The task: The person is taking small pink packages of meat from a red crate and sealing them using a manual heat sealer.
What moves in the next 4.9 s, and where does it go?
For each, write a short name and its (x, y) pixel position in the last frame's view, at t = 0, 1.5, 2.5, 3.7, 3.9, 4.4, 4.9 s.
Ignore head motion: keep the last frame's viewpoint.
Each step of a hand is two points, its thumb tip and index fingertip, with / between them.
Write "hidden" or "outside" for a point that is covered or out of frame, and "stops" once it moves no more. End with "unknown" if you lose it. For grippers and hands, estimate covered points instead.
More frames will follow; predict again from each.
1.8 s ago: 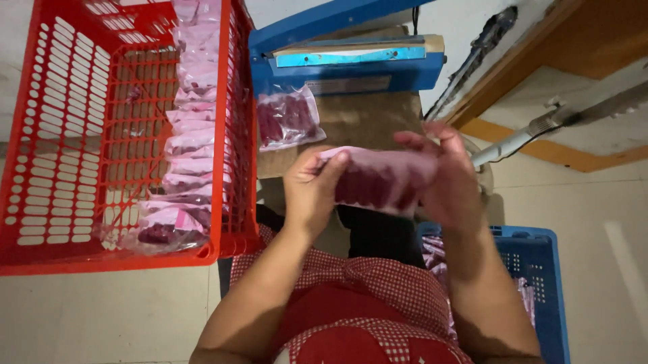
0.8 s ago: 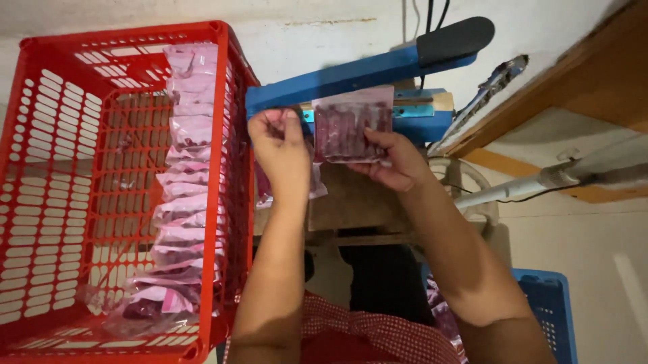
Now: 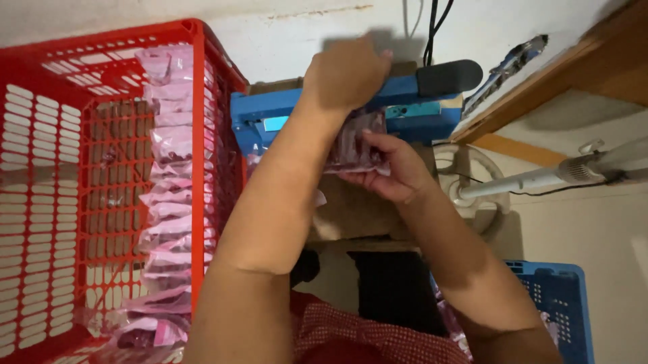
pink meat package: (356, 142) (358, 142) (356, 176) (375, 212) stops
pink meat package: (254, 162) (254, 162) (254, 162) (309, 204) (317, 217) (361, 217) (369, 207)
blue heat sealer lever with black grip: (362, 93) (364, 92) (367, 80) stops
left hand: (387, 53)/(369, 51) (383, 53)/(366, 65) outside/(299, 12) (276, 174)/(271, 150) (296, 173)/(280, 158) (319, 178)/(312, 164) (338, 168)/(337, 164)
right hand: (364, 137)/(350, 130) (365, 141)/(354, 139) (376, 184)/(372, 172) (369, 181)/(365, 157) (359, 185)/(364, 155) (426, 182)/(430, 158) (376, 225)/(371, 193)

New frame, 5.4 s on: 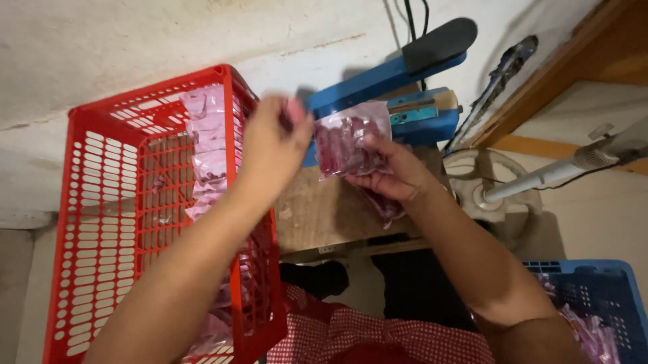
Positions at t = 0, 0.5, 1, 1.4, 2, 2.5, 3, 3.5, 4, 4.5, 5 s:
pink meat package: (352, 140) (362, 145) (361, 149) (354, 142) (364, 148) (356, 143) (359, 140) (369, 187) stops
blue heat sealer lever with black grip: (373, 81) (370, 98) (368, 99) (376, 80) (368, 101) (367, 77) stops
left hand: (310, 114)/(298, 116) (395, 61)/(376, 75) (387, 69)/(373, 87) (371, 56)/(378, 52) (363, 81)/(375, 63) (350, 18)/(364, 36) unknown
right hand: (362, 137)/(355, 139) (369, 137)/(360, 134) (367, 146)/(361, 137) (366, 148)/(361, 140) (367, 144)/(359, 139) (366, 145)/(360, 139) (368, 147)/(366, 142) (375, 188)/(374, 159) (416, 212)/(416, 195) (406, 237)/(404, 227) (380, 261)/(377, 254)

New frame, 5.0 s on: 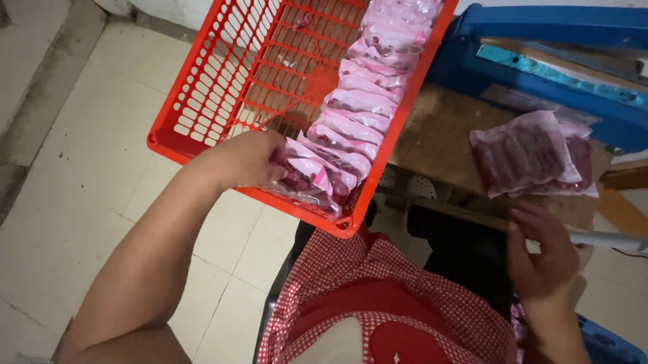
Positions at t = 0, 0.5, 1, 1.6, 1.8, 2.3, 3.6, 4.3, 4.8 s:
pink meat package: (304, 180) (306, 182) (302, 177) (452, 155) (516, 178) (583, 205) (561, 90) (567, 106) (556, 103)
blue heat sealer lever with black grip: (597, 27) (597, 27) (597, 27) (597, 27) (597, 27) (597, 27) (597, 27) (598, 61) (606, 53)
left hand: (278, 173)/(278, 166) (287, 156)/(280, 164) (262, 149)/(272, 142) (439, 167)/(428, 129) (515, 181)/(508, 147) (577, 193)/(574, 173) (568, 16)/(562, 11) outside/(636, 48) outside
right hand: (512, 223)/(514, 215) (349, 202)/(330, 191) (330, 188)/(334, 183) (561, 191)/(572, 85) (525, 222)/(549, 197) outside (596, 86)/(576, 89) (594, 92)/(579, 88) (586, 90)/(563, 92)

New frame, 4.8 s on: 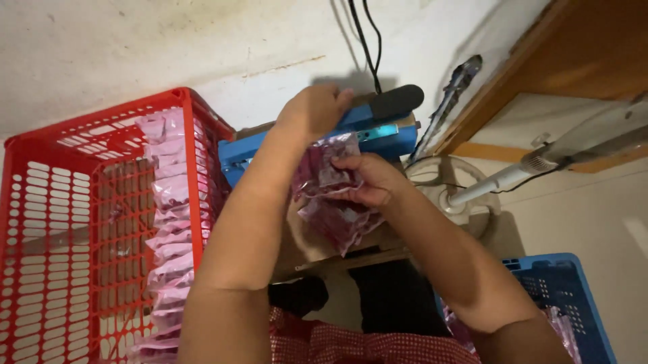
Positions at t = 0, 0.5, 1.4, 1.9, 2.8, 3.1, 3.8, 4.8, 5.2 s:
pink meat package: (328, 167) (333, 168) (324, 159) (283, 198) (274, 225) (293, 214) stops
pink meat package: (165, 351) (165, 351) (165, 351) (165, 351) outside outside (308, 313) (324, 160) (324, 158)
blue heat sealer lever with black grip: (326, 123) (321, 127) (327, 99) stops
left hand: (352, 90)/(337, 105) (344, 91)/(335, 109) (320, 47)/(320, 73) unknown
right hand: (329, 157)/(326, 157) (330, 166)/(326, 158) (331, 165)/(325, 157) (273, 223)/(280, 204) (270, 281)/(257, 263) (200, 349)/(182, 295) (347, 261)/(330, 252) (328, 149)/(324, 155) (333, 152)/(328, 151)

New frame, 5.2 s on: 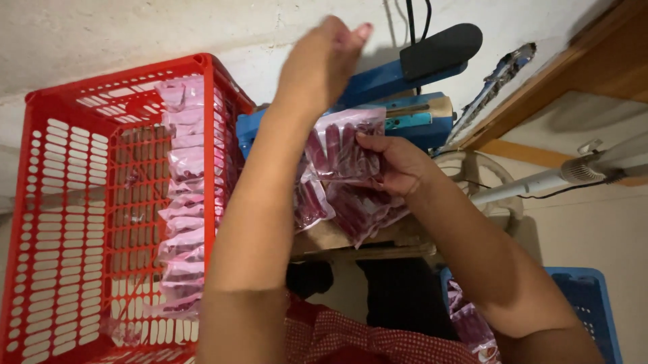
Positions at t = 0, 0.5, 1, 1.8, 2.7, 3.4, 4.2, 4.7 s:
pink meat package: (345, 145) (355, 152) (351, 147) (358, 148) (349, 146) (289, 211) (321, 190) (321, 190)
pink meat package: (180, 306) (180, 306) (180, 306) (180, 306) hidden (198, 315) (185, 298) (316, 287)
blue heat sealer lever with black grip: (364, 86) (358, 108) (360, 104) (359, 103) (365, 78) stops
left hand: (362, 30)/(344, 53) (382, 72)/(365, 90) (387, 55)/(371, 79) (384, 67)/(370, 83) outside/(275, 13) (146, 337)/(150, 303) (111, 341)/outside (265, 306)/(258, 293)
right hand: (355, 140)/(350, 137) (360, 140)/(345, 136) (356, 150)/(350, 141) (361, 149)/(354, 139) (349, 155)/(356, 149) (305, 219)/(302, 192) (182, 301)/(184, 280) (361, 297)/(334, 242)

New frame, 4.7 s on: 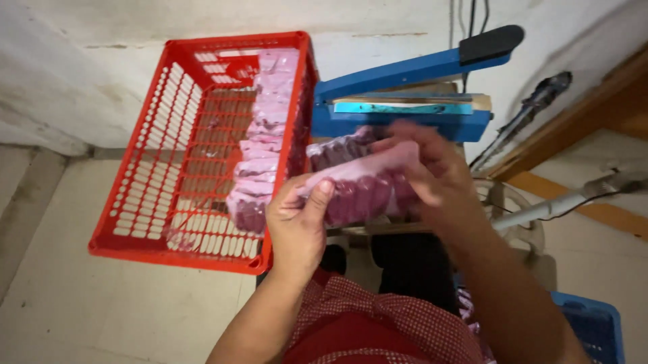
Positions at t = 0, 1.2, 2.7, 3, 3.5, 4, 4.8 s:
pink meat package: (362, 188) (407, 122) (410, 132) (411, 130) (398, 123) (393, 124) (348, 149)
blue heat sealer lever with black grip: (420, 68) (420, 68) (413, 86) (413, 87) (408, 69) stops
left hand: (329, 181)/(324, 174) (410, 29)/(401, 36) (449, 64)/(431, 77) (448, 63)/(432, 79) outside/(424, 23) (301, 38)/(290, 36) (239, 213)/(225, 215)
right hand: (407, 160)/(390, 138) (416, 116)/(409, 121) (414, 118)/(407, 124) (416, 116)/(407, 122) (412, 126)/(411, 124) (395, 129)/(396, 121) (358, 186)/(359, 164)

